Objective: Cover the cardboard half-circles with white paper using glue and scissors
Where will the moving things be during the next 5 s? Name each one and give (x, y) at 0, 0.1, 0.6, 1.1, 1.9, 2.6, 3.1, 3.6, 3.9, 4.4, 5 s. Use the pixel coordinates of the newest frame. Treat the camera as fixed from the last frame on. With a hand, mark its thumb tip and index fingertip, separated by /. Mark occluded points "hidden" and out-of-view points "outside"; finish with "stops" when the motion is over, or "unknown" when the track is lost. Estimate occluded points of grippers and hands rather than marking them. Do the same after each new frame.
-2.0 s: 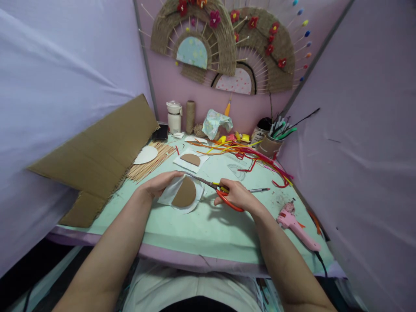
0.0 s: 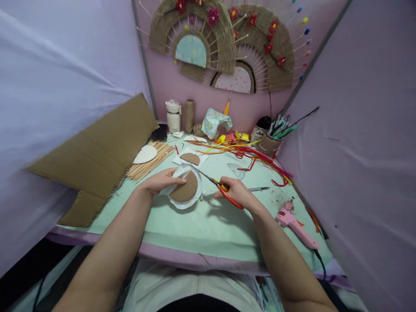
cardboard half-circle with white paper: (186, 188) (190, 180) (189, 161) (186, 158) (182, 162) (186, 164) (187, 164) (186, 164) (181, 161) (175, 165) (176, 167)
left hand: (187, 181)/(189, 176) (185, 179)/(189, 171) (183, 161)/(185, 155) (184, 161)/(181, 153) (183, 161)/(181, 152) (187, 164)/(188, 154) (188, 163)/(188, 153) (188, 164)/(189, 152) (180, 161)/(183, 152) (175, 165)/(177, 153) (177, 168)/(180, 155)
right hand: (215, 192)/(226, 191) (216, 188)/(226, 188) (212, 181)/(221, 186) (212, 181)/(219, 188) (209, 184)/(216, 190) (211, 182)/(216, 190) (213, 180)/(216, 190) (211, 182)/(218, 189) (211, 187)/(218, 191) (210, 192)/(215, 195) (213, 195)/(218, 196)

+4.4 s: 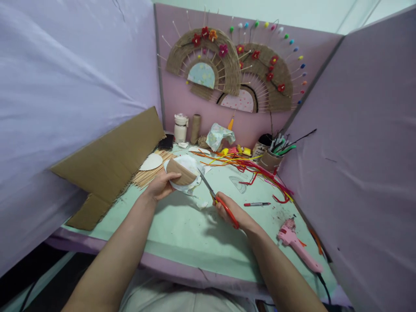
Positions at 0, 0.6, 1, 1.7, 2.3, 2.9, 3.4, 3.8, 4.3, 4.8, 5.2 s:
cardboard half-circle with white paper: (181, 174) (182, 176) (181, 176) (181, 177) (181, 177) (183, 179) (183, 179) (183, 180) (186, 182) (187, 180) (189, 182)
left hand: (181, 174)/(184, 163) (183, 177)/(186, 166) (183, 177)/(186, 167) (183, 178)/(186, 166) (182, 178)/(186, 167) (183, 180)/(187, 172) (183, 180)/(187, 171) (184, 181)/(189, 171) (187, 184)/(190, 176) (185, 172)/(188, 166) (187, 176)/(190, 170)

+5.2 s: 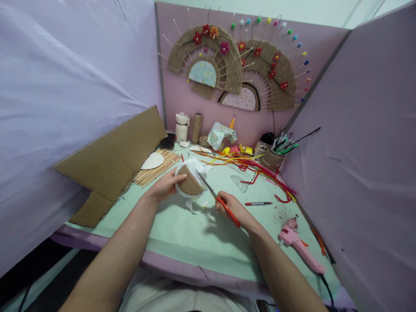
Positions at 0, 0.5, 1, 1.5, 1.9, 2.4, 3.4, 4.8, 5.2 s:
red-handled scissors: (215, 196) (215, 195) (215, 196) (214, 196) (214, 196) (215, 197) (215, 196) (223, 183) (222, 183)
cardboard half-circle with white paper: (190, 181) (190, 182) (191, 185) (192, 186) (192, 189) (193, 190) (193, 195) (208, 200) (207, 196)
left hand: (187, 175)/(191, 168) (188, 175)/(190, 167) (189, 179)/(193, 170) (190, 180)/(194, 171) (191, 183)/(195, 175) (191, 183)/(196, 176) (193, 188)/(199, 180) (211, 192)/(212, 187) (209, 187)/(209, 183)
right hand: (214, 206)/(219, 206) (214, 205)/(221, 206) (213, 205)/(220, 206) (214, 206)/(219, 207) (213, 206)/(218, 207) (212, 204)/(221, 206) (213, 204)/(221, 206) (212, 193)/(218, 193) (213, 192)/(219, 192)

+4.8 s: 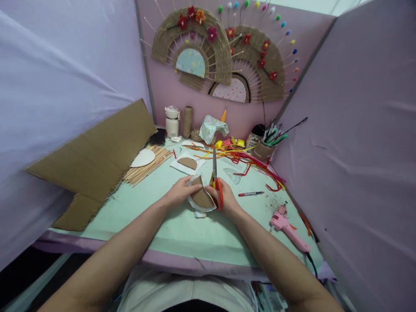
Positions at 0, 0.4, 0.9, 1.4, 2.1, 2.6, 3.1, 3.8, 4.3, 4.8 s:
red-handled scissors: (215, 177) (215, 176) (220, 176) (216, 177) (227, 171) (210, 184) (208, 186) stops
cardboard half-circle with white paper: (201, 194) (200, 190) (199, 185) (189, 173) (170, 164) (179, 167) (179, 169) (177, 168) stops
left hand: (204, 186)/(205, 181) (202, 182)/(201, 177) (200, 184)/(202, 177) (189, 170)/(190, 163) (166, 159)/(167, 153) (182, 170)/(181, 159) (181, 170)/(181, 159) (179, 169)/(179, 158) stops
right hand: (205, 187)/(211, 187) (206, 186)/(213, 185) (209, 184)/(216, 183) (204, 187)/(210, 183) (217, 177)/(225, 176) (205, 192)/(210, 192) (206, 196)/(210, 197) (205, 197)/(212, 198) stops

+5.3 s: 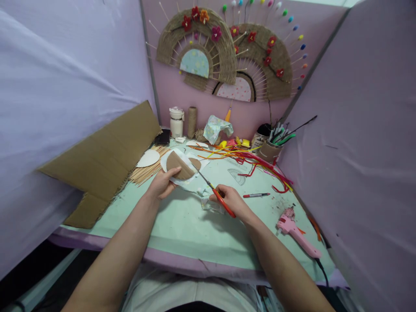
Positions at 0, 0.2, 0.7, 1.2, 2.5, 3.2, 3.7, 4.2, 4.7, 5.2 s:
cardboard half-circle with white paper: (180, 167) (180, 167) (183, 170) (184, 170) (188, 174) (190, 175) (189, 176) (191, 178) stops
left hand: (182, 168)/(180, 158) (182, 168)/(180, 157) (185, 171)/(184, 159) (186, 171)/(185, 160) (190, 175)/(191, 166) (193, 176)/(193, 167) (189, 172)/(191, 165) (192, 175)/(194, 169) stops

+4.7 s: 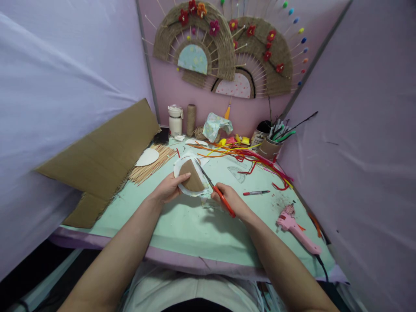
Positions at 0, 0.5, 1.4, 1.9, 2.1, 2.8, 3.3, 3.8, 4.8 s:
red-handled scissors: (214, 187) (213, 187) (215, 185) (222, 176) (223, 176) (235, 171) (225, 174) (211, 184) (210, 187)
cardboard half-circle with white paper: (191, 178) (191, 178) (193, 181) (198, 204) (198, 204) (202, 175) (194, 178) (179, 167) (180, 168)
left hand: (192, 174)/(194, 169) (190, 171)/(193, 167) (193, 175)/(197, 171) (201, 198)/(205, 198) (203, 198)/(207, 195) (196, 175)/(197, 172) (200, 179)/(199, 171) (185, 166)/(183, 160) (187, 168)/(185, 163)
right hand: (211, 195)/(217, 197) (212, 195)/(217, 197) (211, 190)/(219, 195) (211, 188)/(216, 187) (210, 186)/(218, 185) (218, 179)/(224, 179) (209, 185)/(216, 184) (205, 193)/(211, 193) (205, 192)/(212, 197)

